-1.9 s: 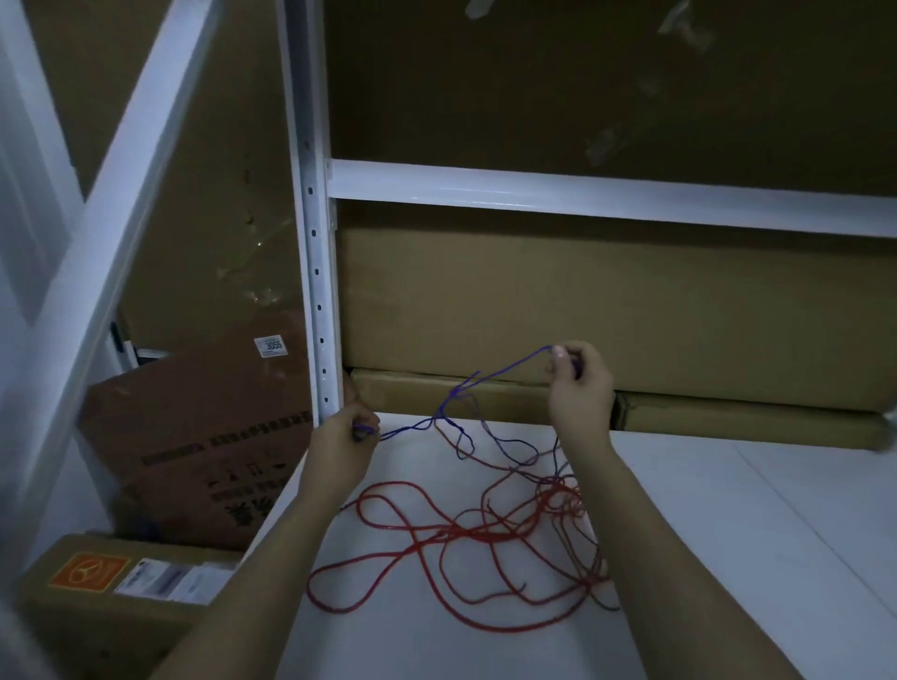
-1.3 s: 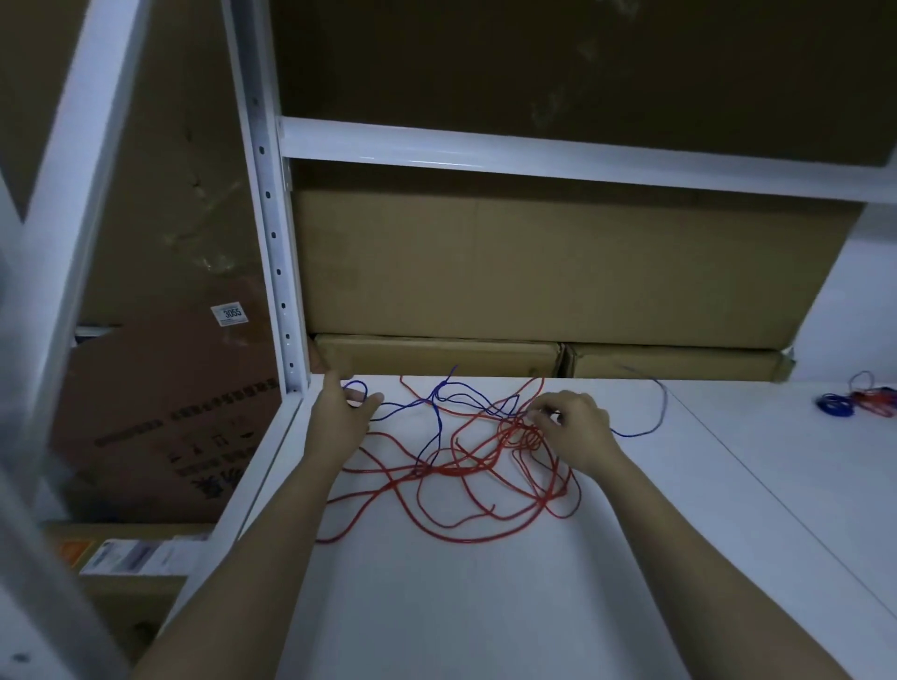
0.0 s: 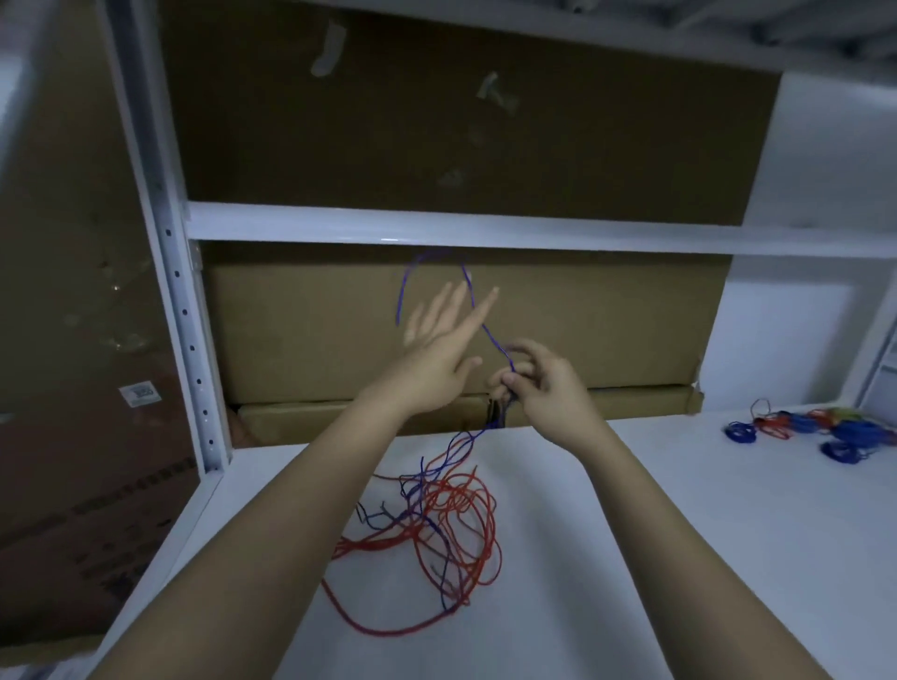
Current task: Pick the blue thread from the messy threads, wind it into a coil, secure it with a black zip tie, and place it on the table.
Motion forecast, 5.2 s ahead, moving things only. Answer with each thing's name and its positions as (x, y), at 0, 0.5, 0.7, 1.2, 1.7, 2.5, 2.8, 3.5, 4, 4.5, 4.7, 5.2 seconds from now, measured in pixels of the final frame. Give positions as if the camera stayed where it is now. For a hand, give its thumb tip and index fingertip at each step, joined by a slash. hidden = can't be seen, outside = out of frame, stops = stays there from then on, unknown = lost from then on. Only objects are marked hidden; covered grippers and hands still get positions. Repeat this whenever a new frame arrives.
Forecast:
blue thread: (498, 386) (488, 302) (473, 335) (470, 350) (454, 361) (429, 411) (456, 396) (437, 405) (476, 420) (446, 440) (490, 438) (443, 409)
left hand: (471, 352)/(492, 289) (417, 282)/(404, 311) (426, 298)/(414, 314) (440, 366)/(426, 392) (426, 373)/(427, 377) (396, 328)/(403, 322) (467, 363)/(481, 389) (401, 360)/(421, 370) (431, 421)/(433, 459) (434, 393)/(442, 397) (457, 430)/(451, 463) (380, 403)/(373, 413)
right hand: (508, 376)/(496, 350) (565, 308)/(569, 331) (507, 354)/(499, 349) (490, 340)/(483, 340) (482, 353)/(477, 356) (457, 434)/(450, 452) (470, 404)/(450, 415) (465, 453)/(458, 451) (515, 416)/(501, 407) (460, 469)/(461, 473) (475, 446)/(482, 434) (541, 420)/(542, 433)

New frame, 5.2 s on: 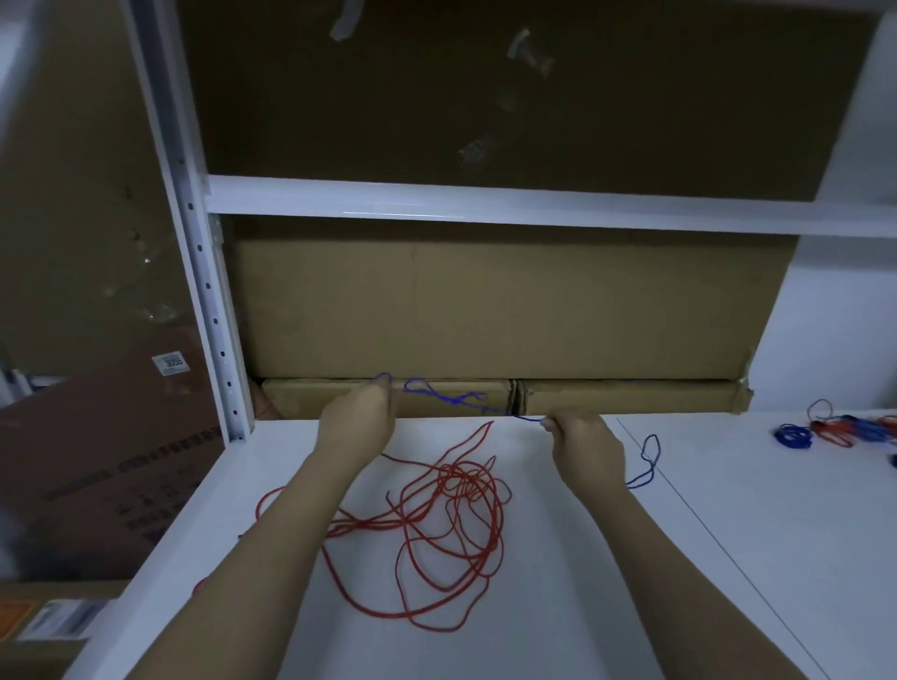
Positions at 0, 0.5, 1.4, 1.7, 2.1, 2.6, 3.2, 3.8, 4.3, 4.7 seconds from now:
blue thread: (451, 397) (441, 335) (455, 343) (447, 350) (445, 337) (446, 349) (404, 341) (432, 351) (484, 396) (482, 363)
left hand: (386, 387)/(379, 396) (361, 329)/(357, 354) (349, 301)/(361, 329) (324, 305)/(344, 330) (400, 300)/(414, 329) (391, 317)/(398, 345) (405, 318)/(421, 335) (415, 311)/(442, 304) (450, 396)/(440, 429) (476, 342)/(475, 376)
right hand: (556, 414)/(557, 428) (562, 436)/(555, 424) (526, 374)/(505, 365) (569, 384)/(548, 378) (453, 430)/(461, 360) (494, 365)/(496, 389) (457, 441)/(471, 454) (483, 426)/(497, 458) (556, 364)/(587, 399) (515, 441)/(479, 397)

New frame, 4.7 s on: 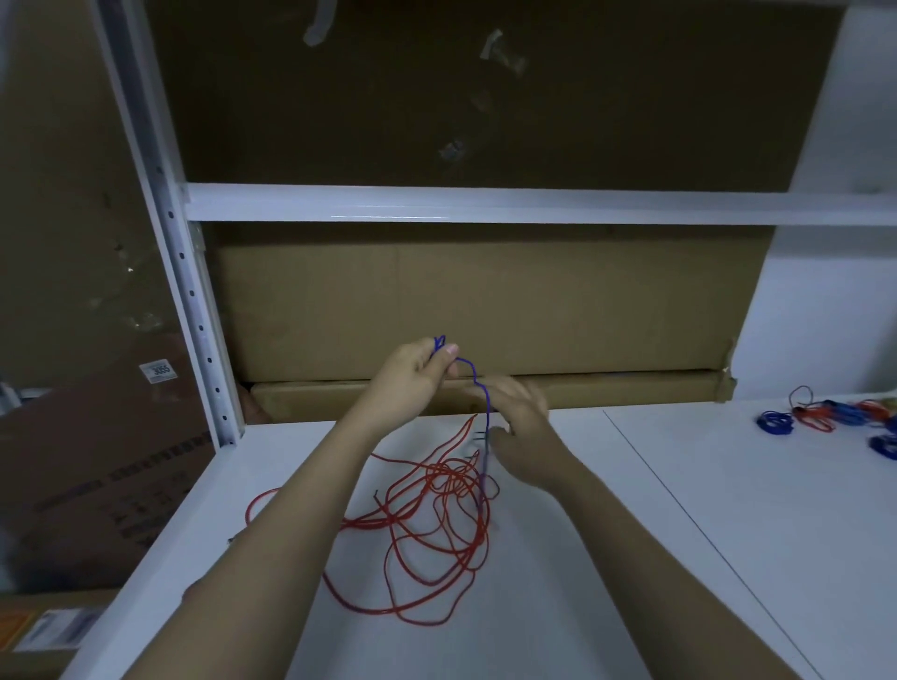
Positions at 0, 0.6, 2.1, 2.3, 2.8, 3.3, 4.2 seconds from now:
blue thread: (460, 362) (481, 355) (465, 403) (411, 374) (447, 354) (445, 386) (407, 368)
left hand: (453, 342)/(453, 375) (479, 348)/(474, 379) (393, 365)/(379, 391) (336, 339)/(327, 366) (438, 342)/(412, 367) (438, 373)/(418, 410) (403, 348)/(392, 383)
right hand: (496, 437)/(460, 395) (484, 340)/(470, 348) (558, 433)/(554, 449) (593, 460)/(590, 462) (478, 349)/(466, 344) (491, 365)/(505, 392) (534, 410)/(531, 429)

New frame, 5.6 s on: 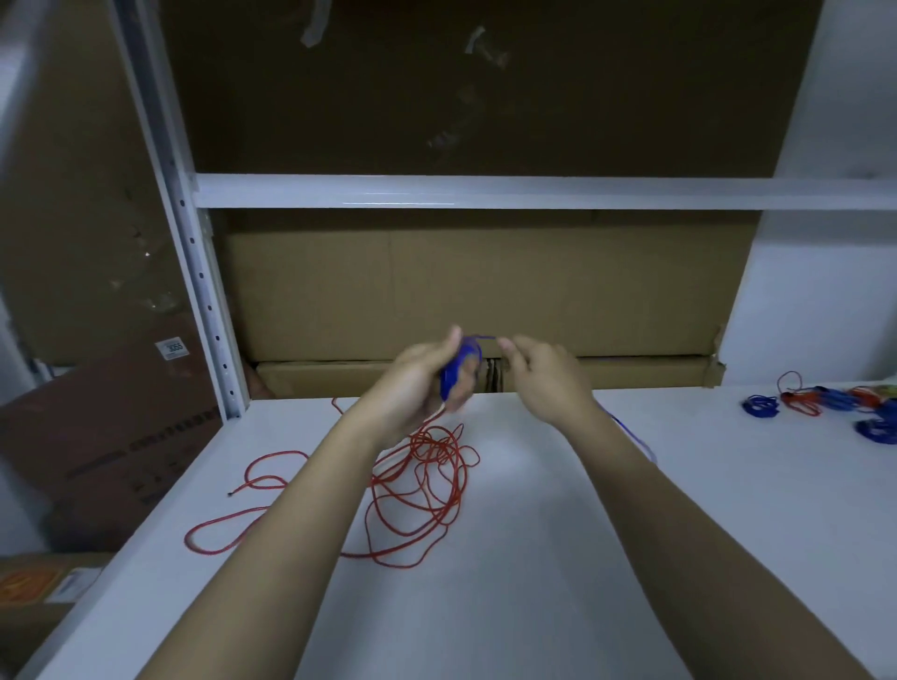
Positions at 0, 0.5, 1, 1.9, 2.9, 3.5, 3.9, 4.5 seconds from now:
blue thread: (458, 365) (501, 461) (810, 637) outside outside outside outside outside
left hand: (461, 326)/(476, 368) (500, 410)/(523, 492) (796, 559)/outside outside outside outside outside outside
right hand: (502, 340)/(504, 364) (531, 432)/(515, 443) (837, 599)/(838, 609) outside outside outside outside outside

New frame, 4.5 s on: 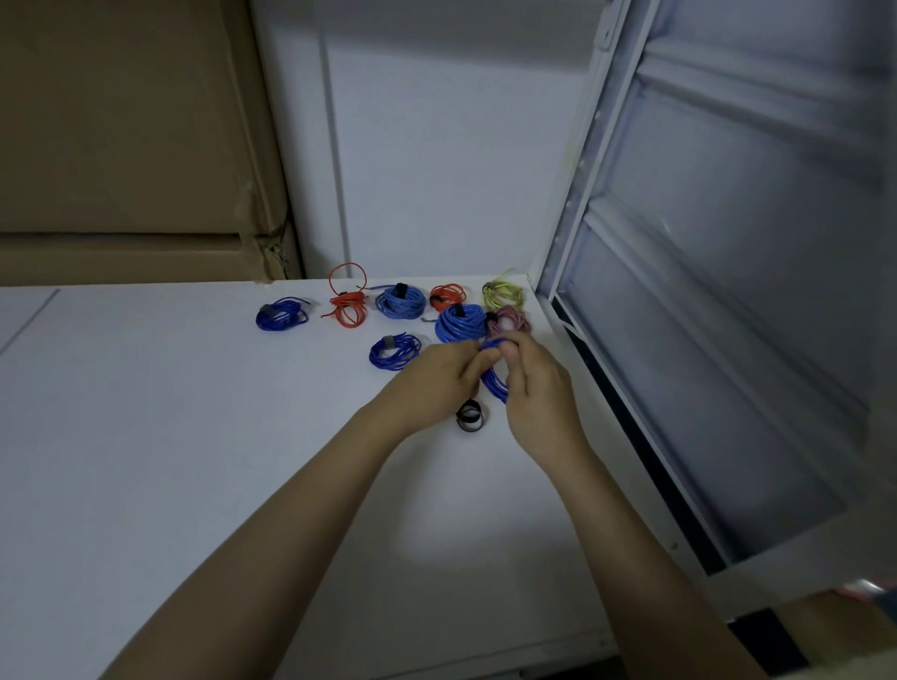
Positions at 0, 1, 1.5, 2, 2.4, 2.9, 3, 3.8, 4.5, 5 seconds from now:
blue thread: (498, 369) (484, 422) (483, 416) (486, 413) (489, 406) (482, 389) (485, 385) (494, 383) (486, 389) (484, 388)
black tie strap: hidden (463, 403) (459, 399) (466, 367) (487, 373) (474, 364) (477, 360) (487, 353) stops
left hand: (496, 348)/(478, 379) (458, 408)/(456, 409) (454, 366)/(456, 376) (464, 378)/(474, 363) (480, 383)/(485, 355) (458, 367)/(475, 350) (463, 363)/(478, 346) (469, 354)/(489, 334) (478, 366)/(479, 348) (469, 364)/(484, 351)
right hand: (508, 343)/(493, 336) (488, 394)/(466, 402) (484, 392)/(460, 394) (484, 380)/(466, 369) (491, 364)/(493, 375) (480, 382)/(476, 351) (479, 378)/(478, 347) (481, 349)/(492, 335) (481, 356)/(478, 347) (489, 366)/(483, 336)

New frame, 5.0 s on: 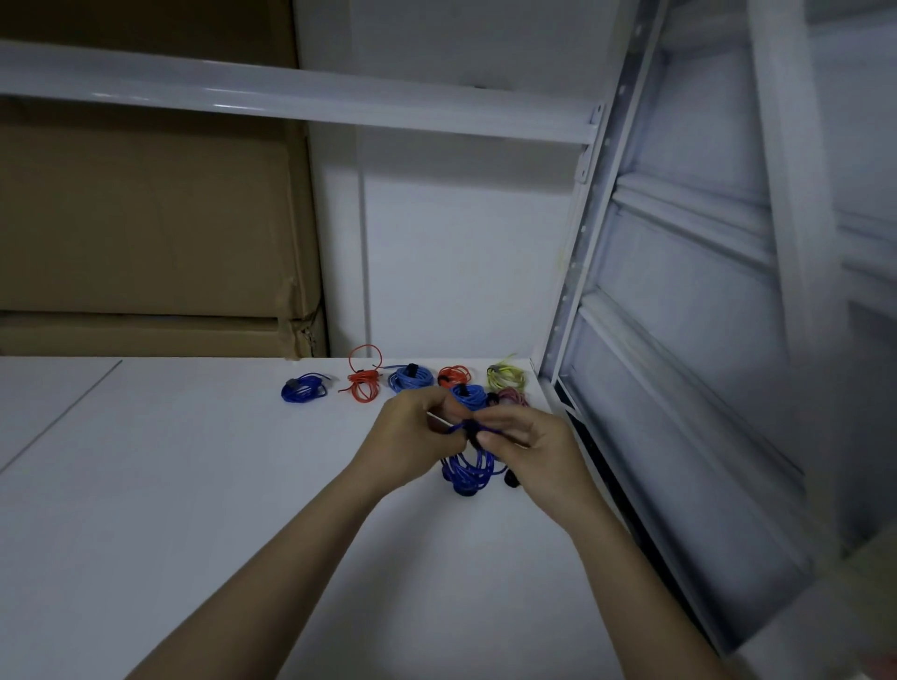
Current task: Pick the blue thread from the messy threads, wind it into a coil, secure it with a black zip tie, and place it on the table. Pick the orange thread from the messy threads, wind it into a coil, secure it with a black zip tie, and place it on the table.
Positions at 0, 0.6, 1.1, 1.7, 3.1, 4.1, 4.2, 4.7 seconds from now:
blue thread: (471, 460) (467, 456) (463, 456) (376, 438) (356, 435) hidden hidden hidden
black tie strap: (471, 429) (457, 429) (459, 425) (369, 416) hidden hidden hidden hidden
left hand: (461, 438)/(472, 426) (461, 433)/(464, 410) (457, 429)/(467, 426) (365, 412)/(366, 399) outside outside outside outside
right hand: (479, 440)/(472, 413) (468, 431)/(457, 412) (462, 437)/(458, 421) (393, 425)/(384, 404) (25, 408)/(16, 390) outside outside outside

